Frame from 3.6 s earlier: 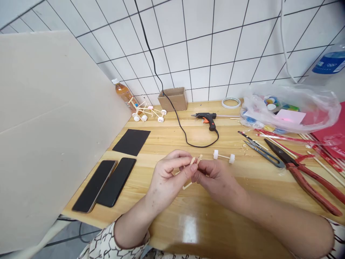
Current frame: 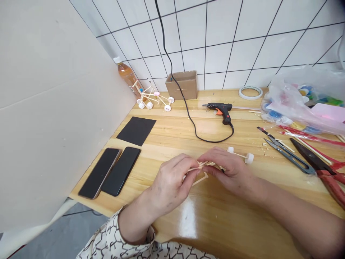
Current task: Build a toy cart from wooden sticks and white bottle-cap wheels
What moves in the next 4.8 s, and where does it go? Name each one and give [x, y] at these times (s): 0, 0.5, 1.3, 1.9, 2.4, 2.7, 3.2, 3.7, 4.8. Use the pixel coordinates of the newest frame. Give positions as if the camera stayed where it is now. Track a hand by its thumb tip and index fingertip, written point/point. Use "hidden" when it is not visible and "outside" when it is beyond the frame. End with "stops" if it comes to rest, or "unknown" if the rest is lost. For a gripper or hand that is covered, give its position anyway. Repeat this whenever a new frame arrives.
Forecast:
short wooden stick: [195, 168] [188, 170] [190, 171] [190, 171] [192, 171] [192, 171] [192, 171] [189, 169] [158, 110]
short wooden stick: [204, 164] [195, 165] [192, 164] [193, 164] [195, 164] [195, 164] [196, 165] [199, 165] [209, 145]
left hand: [197, 171]/[200, 170] [180, 173]/[190, 169] [174, 169]/[185, 174] [176, 170]/[189, 173] [178, 171]/[190, 173] [178, 171]/[190, 174] [179, 172]/[190, 175] [191, 172]/[192, 169] [163, 109]/[161, 111]
right hand: [205, 166]/[198, 164] [205, 166]/[198, 164] [205, 166]/[198, 163] [205, 167]/[197, 163] [205, 166]/[198, 164] [205, 166]/[198, 164] [205, 167]/[198, 164] [206, 169]/[196, 163] [214, 154]/[212, 154]

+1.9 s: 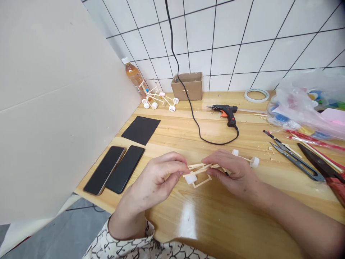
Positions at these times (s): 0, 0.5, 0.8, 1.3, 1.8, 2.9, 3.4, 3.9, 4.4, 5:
short wooden stick: [195, 172] [197, 172] [197, 172] [197, 172] [194, 170] [163, 110] hidden hidden hidden hidden
short wooden stick: [198, 165] [200, 165] [200, 165] [201, 166] [204, 167] [213, 147] [210, 152] [208, 153] stops
left hand: [182, 170]/[194, 174] [183, 171]/[195, 175] [183, 172]/[195, 175] [184, 173]/[195, 176] [196, 173]/[197, 170] [168, 109]/[166, 111] unknown
right hand: [210, 169]/[201, 165] [210, 168]/[203, 165] [209, 168]/[202, 165] [210, 169]/[203, 166] [211, 170]/[200, 164] [219, 156]/[217, 156] [215, 161]/[212, 161] [214, 161]/[211, 164] stops

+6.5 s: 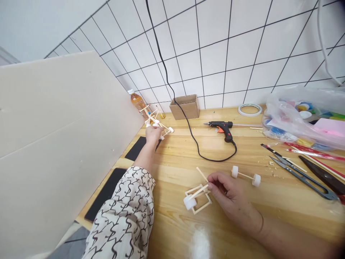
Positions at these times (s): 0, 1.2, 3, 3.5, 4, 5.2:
short wooden stick: hidden hidden hidden [165, 145] [178, 169] [181, 188]
short wooden stick: [203, 176] [202, 176] [202, 176] [203, 174] [203, 182] [189, 190]
left hand: [165, 128]/[162, 130] [164, 127]/[162, 128] [166, 126]/[165, 127] [168, 147]/[166, 147] [176, 180]/[176, 176] [189, 195]/[186, 200]
right hand: [210, 183]/[208, 188] [210, 184]/[208, 189] [210, 184]/[209, 190] [211, 184]/[209, 187] [219, 191]/[214, 193] [217, 189]/[216, 180]

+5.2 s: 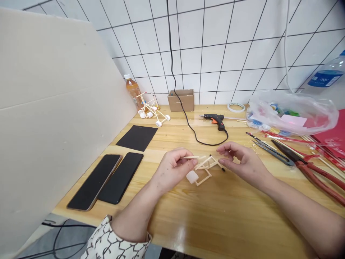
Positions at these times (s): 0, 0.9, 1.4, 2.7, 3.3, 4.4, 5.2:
wooden stick cart frame with one white wheel and black-tipped handlebar: [203, 170] [203, 170] [202, 172] [210, 153] [211, 154] [201, 165] [203, 164]
short wooden stick: [191, 157] [189, 157] [188, 157] [183, 151] [181, 150] [176, 152] [176, 152]
short wooden stick: [198, 158] [197, 157] [196, 156] [191, 150] [183, 152] [180, 153] [180, 153]
left hand: [199, 161]/[195, 167] [201, 160]/[195, 166] [199, 160]/[194, 165] [192, 152]/[189, 158] [180, 152]/[179, 155] [196, 168]/[196, 170] [197, 166]/[196, 163]
right hand: [220, 158]/[218, 153] [223, 166]/[226, 171] [223, 164]/[225, 168] [229, 145]/[233, 146] [229, 144]/[233, 143] [214, 151]/[217, 149] [210, 176]/[206, 167]

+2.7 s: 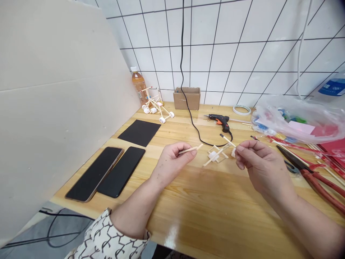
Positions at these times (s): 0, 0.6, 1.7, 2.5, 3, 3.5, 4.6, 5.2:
wooden stick cart frame with one white wheel and black-tipped handlebar: [217, 153] [216, 155] [205, 166] [206, 164] [208, 164] stops
short wooden stick: [188, 150] [184, 149] [179, 150] stops
short wooden stick: [196, 149] [186, 150] [182, 152] stops
left hand: [199, 151]/[194, 157] [183, 151]/[182, 154] [200, 168]/[200, 169] [200, 166]/[200, 162] [202, 163]/[200, 161] [203, 158]/[199, 157] [201, 162]/[199, 160] [203, 161]/[202, 162]
right hand: [237, 147]/[241, 148] [237, 146]/[241, 145] [220, 152]/[222, 150] [213, 177]/[209, 168] [217, 174]/[213, 164] [237, 189]/[231, 190] [232, 193]/[229, 198] [285, 152]/[280, 154]

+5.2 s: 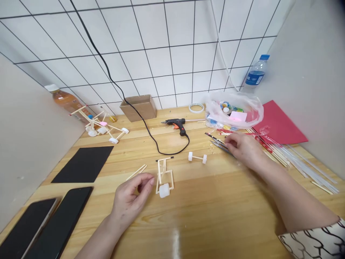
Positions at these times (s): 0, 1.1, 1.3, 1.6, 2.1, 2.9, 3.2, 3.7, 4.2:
short wooden stick: hidden [196, 158] [169, 191] [159, 196] [160, 186] stops
left hand: [153, 182]/[154, 182] [149, 182]/[151, 181] [151, 195]/[150, 187] [155, 201]/[156, 199] [156, 188]/[156, 188] stops
right hand: [227, 144]/[225, 146] [202, 158]/[202, 161] [180, 188]/[177, 194] [168, 194]/[164, 198] [168, 187]/[168, 192] stops

